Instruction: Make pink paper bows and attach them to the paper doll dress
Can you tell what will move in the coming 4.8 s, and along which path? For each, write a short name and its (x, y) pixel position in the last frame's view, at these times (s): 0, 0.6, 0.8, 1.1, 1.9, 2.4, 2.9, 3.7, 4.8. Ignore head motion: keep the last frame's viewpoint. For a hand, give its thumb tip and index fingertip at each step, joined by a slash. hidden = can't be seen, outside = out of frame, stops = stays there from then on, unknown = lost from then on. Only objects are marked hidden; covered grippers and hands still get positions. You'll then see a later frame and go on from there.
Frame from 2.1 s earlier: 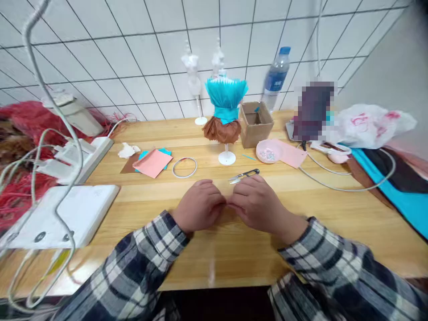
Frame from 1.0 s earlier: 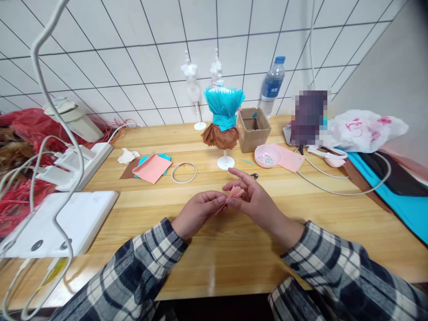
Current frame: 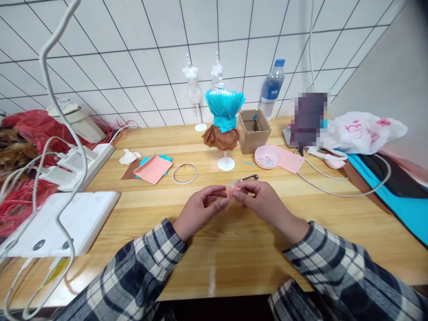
pink pleated paper bow: (229, 192) (222, 200) (222, 199) (225, 194) (219, 184) (219, 184) (219, 187) (225, 190) (222, 194)
thin blue paper strip: (248, 163) (248, 163) (248, 163) (248, 163) hidden hidden (223, 194) (223, 194) (220, 199)
left hand: (229, 202)/(230, 193) (226, 195)/(226, 195) (223, 192)/(225, 193) (228, 200)/(225, 192) (219, 190)/(220, 186) (218, 190)/(219, 187) (218, 188)/(222, 187) (228, 197)/(226, 194) (220, 198)/(222, 197)
right hand: (232, 194)/(231, 194) (229, 195)/(230, 196) (231, 193)/(230, 193) (233, 193)/(230, 188) (248, 159)/(248, 162) (252, 160)/(252, 161) (234, 186)/(225, 196) (223, 196)/(231, 200) (224, 198)/(225, 198)

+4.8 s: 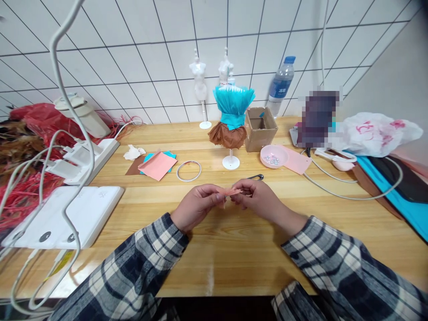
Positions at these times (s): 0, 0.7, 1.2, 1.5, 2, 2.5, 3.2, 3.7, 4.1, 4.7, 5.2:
pink pleated paper bow: (228, 193) (222, 185) (225, 190) (226, 190) (225, 194) (212, 178) (225, 192) (226, 192) (225, 194) (223, 192) (226, 198)
thin blue paper strip: (226, 197) (244, 181) (226, 189) (224, 198) (228, 196) (225, 207) (226, 190) (228, 190) (227, 191) (231, 195) (228, 199)
left hand: (226, 196)/(228, 196) (223, 187)/(223, 182) (224, 192)/(220, 187) (225, 192)/(222, 190) (226, 193)/(225, 193) (211, 183)/(210, 178) (227, 191)/(224, 190) (229, 193)/(225, 191) (227, 192)/(225, 191) (224, 193)/(227, 195) (228, 198)/(229, 201)
right hand: (229, 197)/(231, 196) (242, 185)/(243, 186) (230, 196)/(232, 199) (227, 200)/(225, 196) (226, 200)/(229, 201) (228, 206)/(223, 206) (228, 192)/(227, 193) (228, 191)/(229, 193) (227, 193)/(228, 193) (231, 188)/(228, 191) (227, 200)/(225, 193)

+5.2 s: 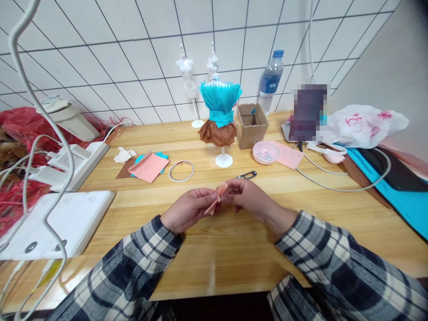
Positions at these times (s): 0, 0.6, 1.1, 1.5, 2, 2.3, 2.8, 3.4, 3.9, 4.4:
left hand: (219, 197)/(221, 201) (216, 190)/(221, 197) (218, 193)/(219, 201) (219, 192)/(217, 197) (220, 193)/(222, 191) (220, 194)/(221, 193) (220, 195)/(222, 195) (224, 200)/(227, 193) (222, 198)/(226, 191) (220, 191)/(222, 190)
right hand: (218, 199)/(217, 193) (219, 194)/(223, 192) (220, 195)/(223, 195) (219, 194)/(222, 188) (221, 192)/(222, 192) (222, 192)/(222, 192) (218, 195)/(219, 200) (236, 176)/(228, 173) (223, 186)/(223, 187) (225, 184)/(220, 184)

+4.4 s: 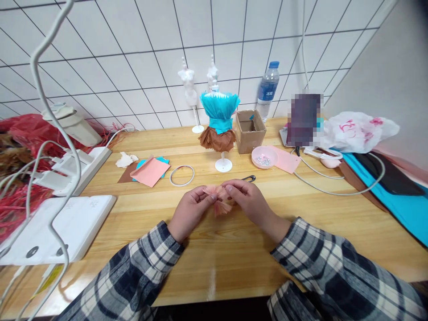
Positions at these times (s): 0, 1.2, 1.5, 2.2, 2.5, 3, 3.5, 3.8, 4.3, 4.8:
pink pleated paper bow: (219, 198) (218, 189) (214, 193) (209, 191) (211, 193) (198, 185) stops
thin blue paper strip: hidden (219, 188) (215, 192) (212, 192) (212, 194) (199, 184) (201, 184) stops
black thread snips: (248, 179) (248, 179) (248, 179) (248, 179) (248, 179) (233, 183) (216, 195) stops
left hand: (220, 195)/(222, 194) (209, 189)/(212, 183) (213, 191)/(213, 190) (218, 195)/(220, 191) (219, 196)/(221, 196) (205, 186)/(207, 182) (208, 186)/(210, 190) (208, 186)/(212, 186) stops
right hand: (225, 188)/(220, 188) (229, 182)/(231, 186) (224, 187)/(225, 190) (218, 197)/(217, 191) (221, 194)/(220, 194) (232, 191)/(232, 190) (221, 194)/(218, 211) (221, 195)/(220, 211) stops

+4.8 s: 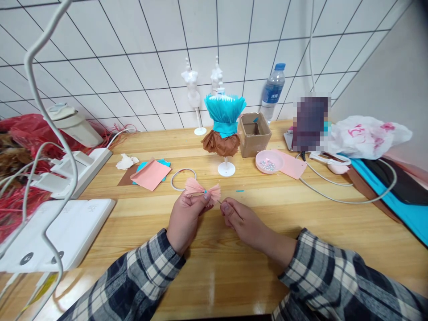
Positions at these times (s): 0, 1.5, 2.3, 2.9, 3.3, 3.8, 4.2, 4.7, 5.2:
pink pleated paper bow: (203, 192) (205, 192) (201, 191) (223, 207) (216, 202) (219, 208) (216, 201) (215, 199) (218, 201)
thin blue paper strip: (205, 192) (208, 191) (202, 190) (223, 211) hidden hidden hidden hidden hidden
black thread snips: (221, 204) (218, 207) (217, 209) (245, 194) (240, 198) (241, 198) (239, 193) (242, 193) (243, 194)
left hand: (213, 195)/(215, 193) (215, 197)/(215, 200) (210, 193)/(211, 192) (227, 214)/(227, 208) (222, 204)/(225, 200) (229, 209)/(231, 210) (219, 200)/(221, 200) (217, 197)/(219, 197) (223, 204)/(223, 199)
right hand: (222, 203)/(226, 218) (220, 206)/(226, 221) (219, 210)/(224, 222) (229, 198)/(231, 197) (225, 203)/(229, 204) (227, 203)/(231, 205) (228, 198)/(228, 203) (229, 198)/(230, 202) (228, 199)/(231, 201)

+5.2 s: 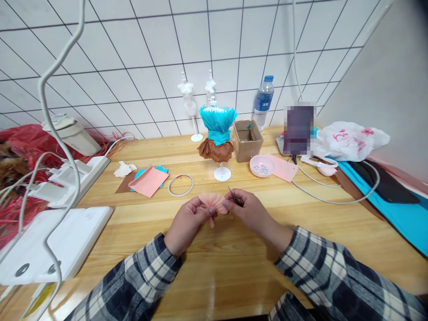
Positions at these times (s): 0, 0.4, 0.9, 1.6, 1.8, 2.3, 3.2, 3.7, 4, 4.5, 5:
pink pleated paper bow: (213, 205) (216, 200) (223, 218) (227, 203) (227, 203) (242, 209) stops
thin blue paper strip: hidden hidden (216, 214) (228, 199) (228, 199) hidden hidden hidden (236, 205) hidden hidden
black thread snips: (236, 198) (242, 190) (243, 188) (261, 185) stops
thin white tape roll: (181, 185) (181, 185) (181, 185) (181, 185) (181, 186) (212, 196) (211, 196) (207, 209) (179, 192) (180, 186) (179, 188)
small white piece of tape: hidden hidden hidden hidden hidden hidden hidden hidden (214, 237) (223, 203) (219, 208)
left hand: (219, 208)/(219, 204) (210, 204)/(209, 205) (211, 216)/(213, 217) (193, 199)/(192, 187) (181, 197)/(178, 194) (210, 209)/(210, 208) (210, 216)/(218, 201) (209, 215)/(210, 210) (181, 191)/(175, 195) (197, 194)/(200, 191) (217, 210)/(218, 216)
right hand: (224, 203)/(227, 205) (232, 193)/(229, 185) (245, 191)/(242, 187) (231, 199)/(228, 192) (233, 199)/(230, 193) (222, 209)/(220, 183) (228, 204)/(221, 199) (220, 214)/(218, 216) (223, 236)/(216, 244) (225, 199)/(224, 199) (222, 202)/(219, 192)

